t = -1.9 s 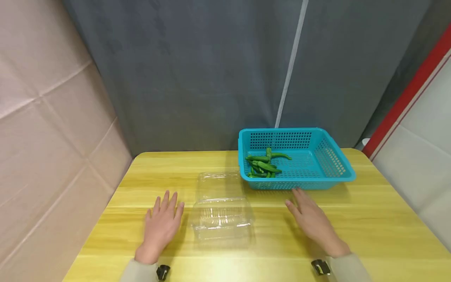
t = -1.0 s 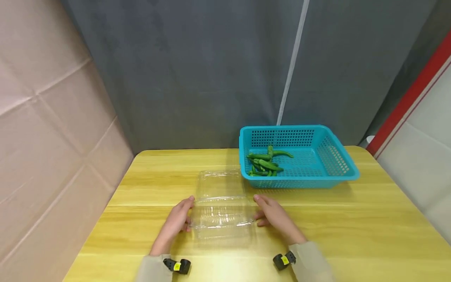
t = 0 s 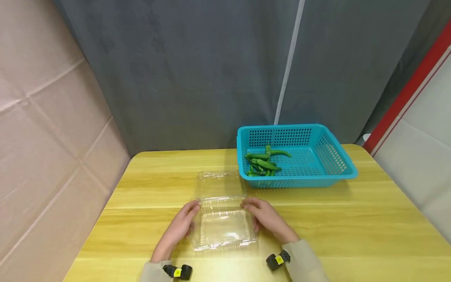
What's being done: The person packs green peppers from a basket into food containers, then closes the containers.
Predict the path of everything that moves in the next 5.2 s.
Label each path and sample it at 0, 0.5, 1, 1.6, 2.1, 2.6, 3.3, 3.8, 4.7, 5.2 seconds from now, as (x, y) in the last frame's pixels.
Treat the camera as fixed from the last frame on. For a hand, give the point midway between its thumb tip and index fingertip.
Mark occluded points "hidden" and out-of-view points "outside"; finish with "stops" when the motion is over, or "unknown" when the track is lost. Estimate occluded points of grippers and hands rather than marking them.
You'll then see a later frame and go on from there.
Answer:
clear plastic clamshell container: (222, 207) (220, 209) (220, 211) (219, 211) (218, 210) (218, 210) (220, 212) (228, 209) (237, 204) (237, 204)
left hand: (197, 205) (196, 207) (195, 209) (197, 214) (194, 215) (193, 215) (195, 207) (204, 204) (213, 198) (215, 194)
right hand: (243, 205) (242, 205) (242, 206) (240, 206) (239, 207) (239, 207) (242, 211) (250, 209) (259, 208) (259, 207)

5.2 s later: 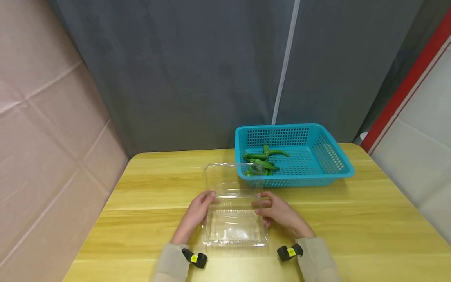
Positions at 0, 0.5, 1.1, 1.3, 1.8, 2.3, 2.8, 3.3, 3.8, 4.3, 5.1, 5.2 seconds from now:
right hand: (257, 207) (258, 206) (257, 205) (257, 204) (254, 200) (254, 199) (253, 199) (258, 196) (269, 191) (284, 176) (268, 163) (267, 163)

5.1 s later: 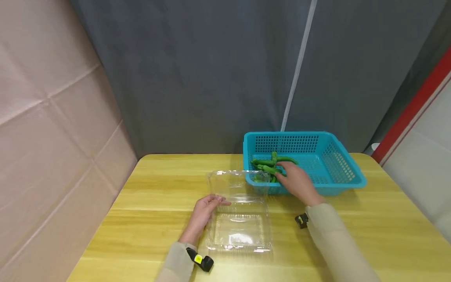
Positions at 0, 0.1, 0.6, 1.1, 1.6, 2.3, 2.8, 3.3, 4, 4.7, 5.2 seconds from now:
pair of green peppers: (270, 170) (270, 170) (268, 171) (267, 170) (267, 172) (268, 169) (268, 166) (270, 166) (273, 160) stops

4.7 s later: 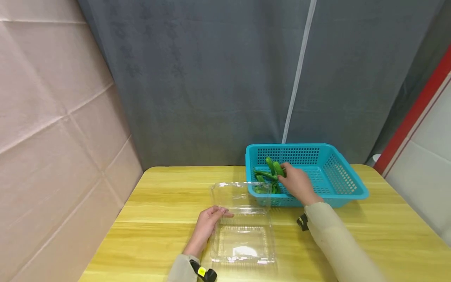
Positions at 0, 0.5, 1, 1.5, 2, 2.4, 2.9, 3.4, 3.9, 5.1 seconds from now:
pair of green peppers: (276, 168) (275, 169) (281, 171) (287, 177) (294, 182) (299, 181) (300, 181) (282, 194) (267, 208) (241, 239)
right hand: (280, 173) (279, 174) (284, 177) (289, 186) (295, 190) (301, 189) (299, 190) (285, 207) (271, 221) (253, 255)

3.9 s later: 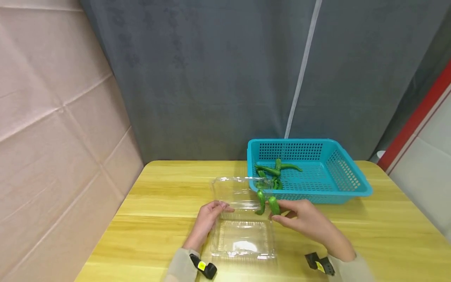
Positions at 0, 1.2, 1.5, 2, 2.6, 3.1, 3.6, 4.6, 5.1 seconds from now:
pair of green peppers: (268, 204) (241, 235) (239, 238) (235, 239) (234, 243) (233, 243) (235, 247) stops
right hand: (272, 217) (253, 251) (248, 253) (244, 253) stops

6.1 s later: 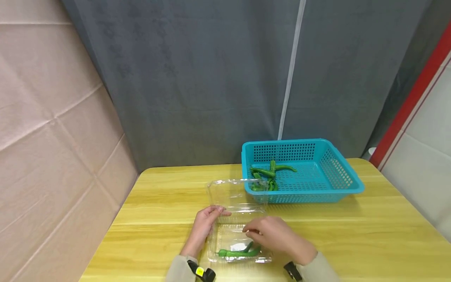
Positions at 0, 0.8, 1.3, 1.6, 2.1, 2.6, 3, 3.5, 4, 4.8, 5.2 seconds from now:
small bunch of green peppers: (266, 185) (266, 185) (266, 185) (266, 185) (266, 185) (266, 185) (259, 184) (259, 184) (260, 183) (264, 175) (267, 174)
right hand: (244, 236) (284, 198) (288, 195) (285, 192) (270, 191) (262, 187) (258, 184) (261, 187) (262, 181) (265, 171) (269, 168)

